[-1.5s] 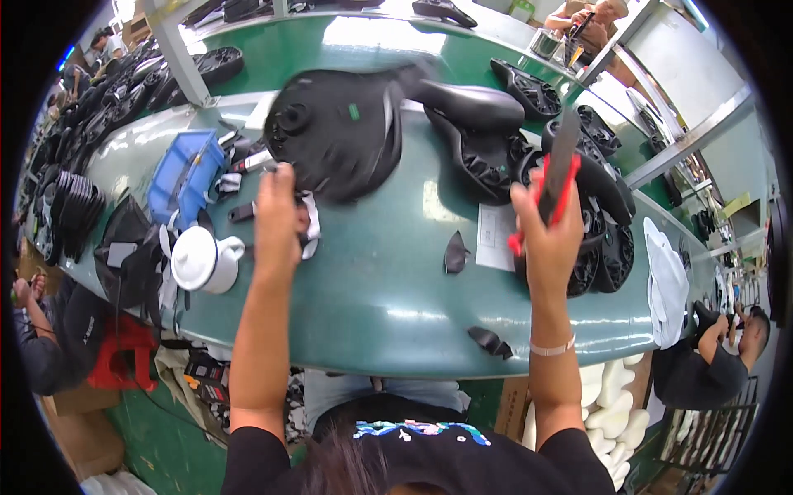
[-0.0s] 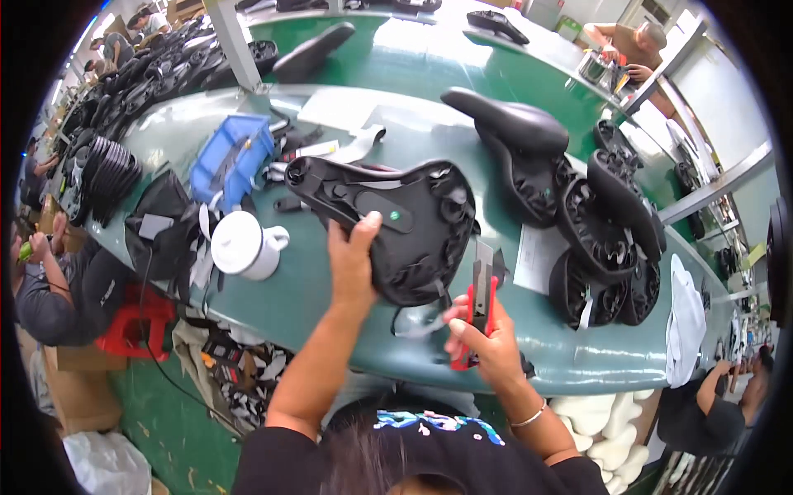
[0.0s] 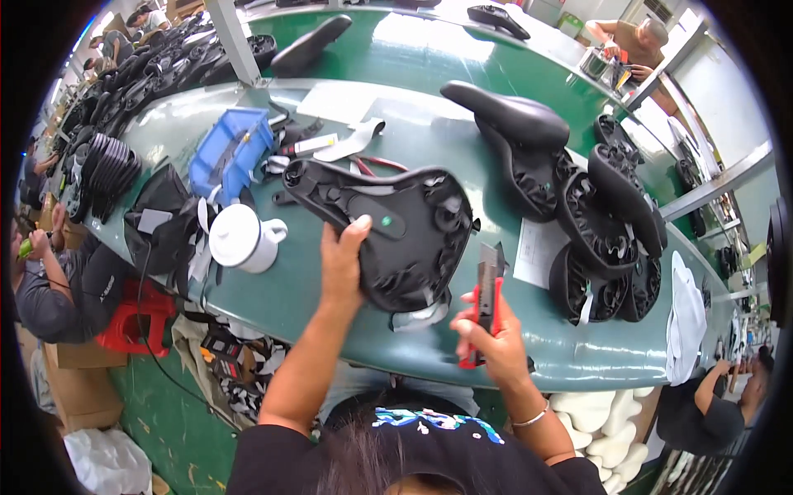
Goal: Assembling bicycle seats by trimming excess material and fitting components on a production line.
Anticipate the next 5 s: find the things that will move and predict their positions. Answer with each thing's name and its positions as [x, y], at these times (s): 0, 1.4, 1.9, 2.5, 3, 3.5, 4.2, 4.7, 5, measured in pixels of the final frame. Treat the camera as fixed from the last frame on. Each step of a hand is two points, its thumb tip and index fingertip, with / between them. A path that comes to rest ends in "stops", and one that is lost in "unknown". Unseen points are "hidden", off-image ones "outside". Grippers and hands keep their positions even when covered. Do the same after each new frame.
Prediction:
red utility knife: [483, 307] [481, 273] [471, 314] [464, 317] [460, 350] [459, 343] [485, 350] [440, 304] [465, 330]
black bicycle saddle: [394, 233] [387, 331] [386, 330] [379, 335] [381, 333] [381, 333] [381, 333] [400, 367] [345, 24]
black and white cover strip: hidden hidden [406, 257] [424, 288] [381, 258] [384, 219] [332, 287] [405, 357] [323, 294]
left hand: [362, 216]/[362, 201] [392, 307]/[373, 281] [408, 270]/[408, 283] [429, 286]/[410, 284] [355, 221]/[363, 246] [379, 212]/[370, 229] [327, 282]/[323, 278] [403, 345]/[386, 351] [290, 279]/[286, 300]
right hand: [467, 312]/[471, 286] [458, 297]/[474, 247] [479, 339]/[467, 303] [472, 338]/[464, 303] [467, 373]/[469, 333] [476, 357]/[467, 327] [503, 369]/[486, 336] [476, 312]/[442, 290] [491, 345]/[464, 313]

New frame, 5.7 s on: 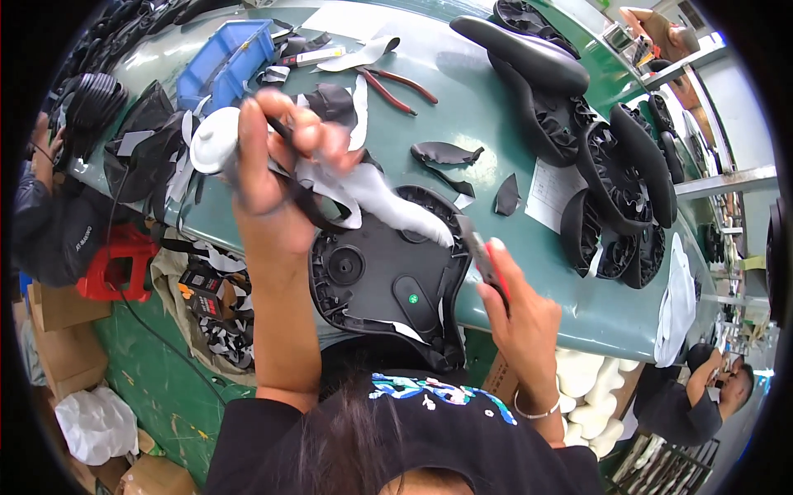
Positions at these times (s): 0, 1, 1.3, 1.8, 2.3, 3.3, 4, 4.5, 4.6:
red utility knife: [487, 264] [551, 43] [482, 19] [506, 93] [512, 222] [535, 206] [479, 277] [467, 258] [485, 215]
black bicycle saddle: hidden outside [497, 7] [411, 45] [412, 208] [411, 246] [410, 246] [410, 246] [399, 206]
black and white cover strip: [341, 192] [406, 220] [400, 222] [400, 222] hidden hidden hidden hidden hidden
black and white cover strip: hidden hidden hidden hidden hidden [489, 214] [363, 177] [409, 124] [400, 120]
left hand: [243, 101]/[292, 103] [405, 155]/[398, 165] [403, 138]/[388, 150] [321, 88]/[371, 94] [425, 146]/[421, 136] [395, 222]/[377, 173] [337, 126]/[349, 144] [414, 103]/[413, 111] [393, 102]/[411, 117]
right hand: [485, 294]/[500, 247] [539, 26]/[545, 26] [485, 5]/[488, 11] [489, 91]/[486, 83] [514, 241]/[512, 197] [502, 222]/[522, 182] [483, 305]/[491, 258] [475, 281]/[480, 235] [494, 244]/[487, 203]

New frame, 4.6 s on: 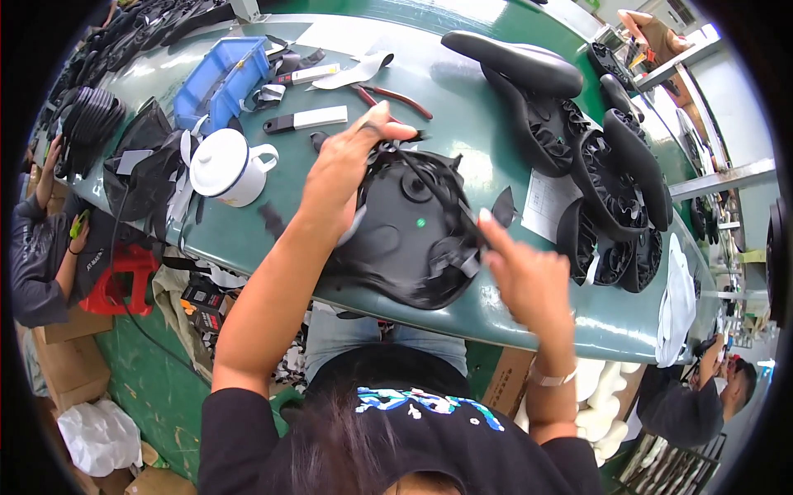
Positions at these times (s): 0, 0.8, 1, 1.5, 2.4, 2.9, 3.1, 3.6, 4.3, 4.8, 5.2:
red utility knife: [481, 233] [514, 290] [515, 309] [503, 286] [601, 90] [583, 46] [364, 328] [505, 228] [464, 222] [519, 253] [484, 279]
black bicycle saddle: [396, 229] [437, 298] [437, 298] [415, 271] outside outside outside outside hidden hidden hidden
black bicycle saddle: hidden [609, 89] [609, 89] [609, 89] [591, 69] [493, 24] [383, 188] [399, 218] [385, 257] [395, 266] [412, 263]
black and white cover strip: [396, 142] [433, 249] [486, 217] [394, 198] [426, 207] [345, 308] hidden hidden hidden hidden hidden
black and white cover strip: hidden hidden hidden hidden hidden hidden hidden hidden hidden [454, 234] [420, 150]
left hand: [389, 126]/[407, 139] [438, 263]/[444, 243] [506, 171]/[509, 183] [411, 205]/[406, 197] [467, 195]/[460, 177] [386, 253]/[394, 249] [327, 153]/[356, 158] [407, 161]/[407, 160] [350, 217]/[348, 201] [454, 227]/[431, 237] [376, 119]/[406, 149]
right hand: [491, 261]/[483, 221] [527, 314]/[522, 273] [517, 334]/[522, 296] [502, 288]/[508, 269] [603, 74]/[604, 81] [548, 54]/[549, 30] [406, 302]/[375, 285] [501, 254]/[487, 214] [466, 242]/[489, 196] [501, 276]/[516, 227] [486, 305]/[493, 261]

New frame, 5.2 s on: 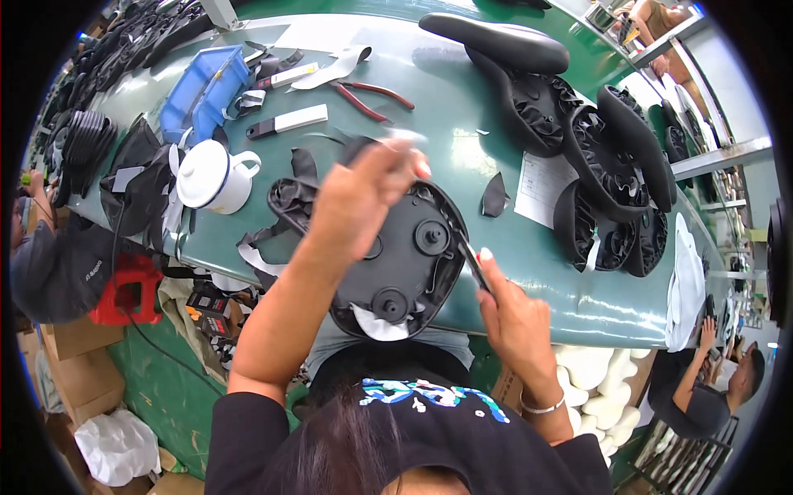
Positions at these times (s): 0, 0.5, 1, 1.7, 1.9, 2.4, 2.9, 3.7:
red utility knife: [477, 270] [472, 287] [491, 207] [486, 274] [505, 229] [483, 268] [478, 268] [486, 312]
black bicycle saddle: [390, 260] [388, 265] [391, 261] [380, 232] [413, 262] outside stops
black and white cover strip: [384, 142] [301, 87] [301, 87] [301, 87] [301, 87] [301, 87] [301, 87] hidden
black and white cover strip: hidden hidden [465, 227] [358, 158] [354, 217] [398, 228] [385, 218] [284, 81]
left hand: [340, 116]/[376, 143] [399, 190]/[380, 197] [411, 197]/[395, 184] [353, 130]/[354, 138] [325, 187]/[339, 191] [381, 231]/[360, 211] [379, 135]/[381, 166] [302, 97]/[295, 93]
right hand: [481, 296]/[484, 251] [481, 327]/[483, 283] [466, 235]/[479, 190] [494, 297]/[494, 254] [512, 252]/[495, 214] [497, 295]/[482, 250] [490, 301]/[469, 254] [483, 334]/[500, 291]

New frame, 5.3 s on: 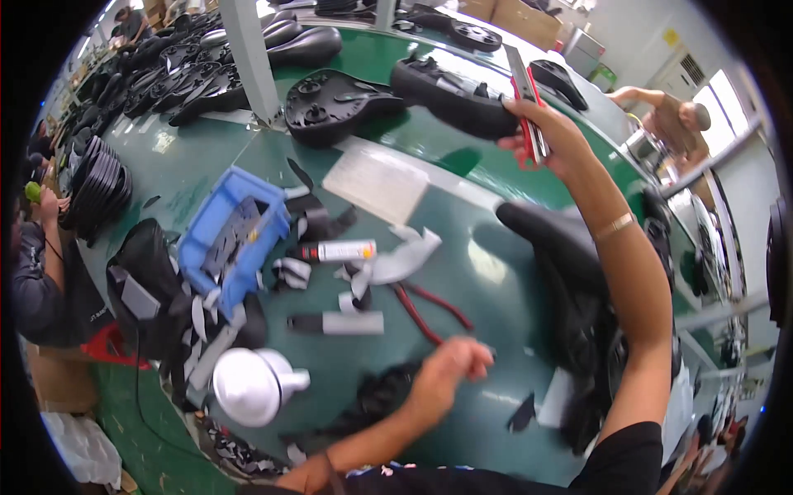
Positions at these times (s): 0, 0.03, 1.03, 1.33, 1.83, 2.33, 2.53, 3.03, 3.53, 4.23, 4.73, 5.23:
red utility knife: [528, 109] [545, 132] [490, 468] [535, 478] [515, 458] [491, 484] [505, 457] [516, 433] [521, 471] outside [629, 199] [587, 172]
black bicycle saddle: [456, 97] [463, 118] [436, 469] [417, 481] [428, 487] outside [435, 486] outside [448, 490] [448, 490] [477, 202] [385, 219]
black bicycle saddle: hidden hidden hidden hidden hidden hidden hidden hidden hidden [652, 291] [652, 291] [613, 191]
black and white cover strip: hidden hidden hidden hidden [485, 461] [432, 464] [473, 448] [443, 464] [453, 441] [466, 395] [485, 342] [506, 365]
left hand: [466, 349]/[486, 355] [451, 341]/[481, 348] [436, 431]/[421, 406] [396, 457]/[384, 424] [472, 460]/[470, 454] [434, 446]/[425, 472] [484, 444]/[475, 441] [392, 449]/[432, 453] [429, 448]/[432, 422] [438, 444]/[435, 406] [490, 354]/[487, 346] [507, 370]/[489, 369]
right hand: [505, 94]/[510, 101] [524, 124]/[525, 127] [480, 488]/[496, 470] [496, 488]/[537, 468] [501, 476]/[526, 448] outside/[503, 476] [500, 471]/[512, 446] [526, 443]/[511, 427] [527, 488]/[528, 464] outside/[508, 485] [625, 183]/[625, 182] [568, 158]/[571, 165]

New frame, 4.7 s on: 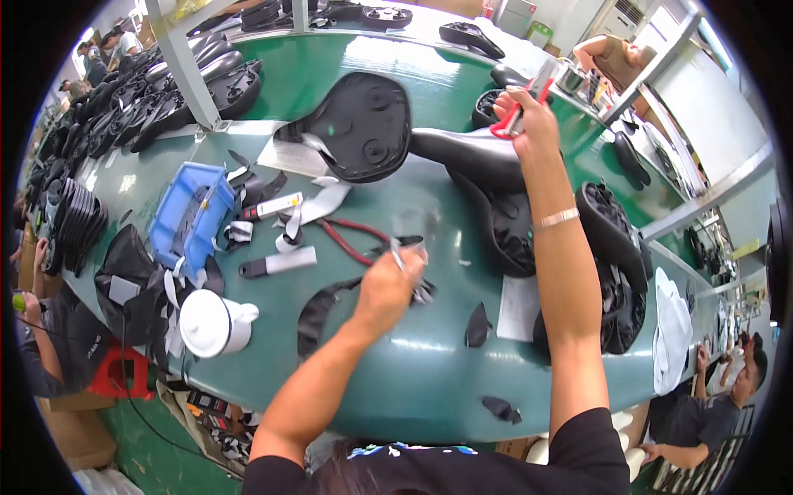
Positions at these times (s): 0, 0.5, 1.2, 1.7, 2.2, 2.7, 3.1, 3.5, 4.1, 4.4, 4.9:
red utility knife: [524, 105] [504, 107] [483, 332] [467, 382] [446, 348] [496, 376] [460, 397] [454, 390] [473, 399] [476, 369] [482, 420]
black bicycle saddle: [356, 126] [296, 161] stops
black bicycle saddle: [492, 109] [528, 115] [386, 330] [377, 363] [367, 396] [380, 401] [388, 425] stops
black and white cover strip: [411, 254] [437, 271] [432, 278] stops
black and white cover strip: hidden hidden hidden hidden hidden [429, 347] [339, 357] [352, 276] [222, 392] [389, 386] [306, 264]
left hand: [417, 261]/[419, 261] [439, 276]/[425, 282] [359, 287]/[367, 270] [364, 319]/[361, 305] [314, 371]/[302, 350] [425, 348]/[417, 345] [327, 324]/[343, 332] [353, 267]/[355, 282] [179, 360]/[231, 393] [432, 362]/[421, 355] [332, 292]/[322, 271]
right hand: [513, 91]/[517, 93] [482, 100]/[488, 106] [474, 353]/[480, 318] [464, 401]/[469, 367] [443, 367]/[459, 324] [482, 386]/[490, 352] [462, 414]/[469, 381] [462, 401]/[464, 370] [487, 414]/[474, 384] [481, 387]/[466, 356] [453, 442]/[486, 401]

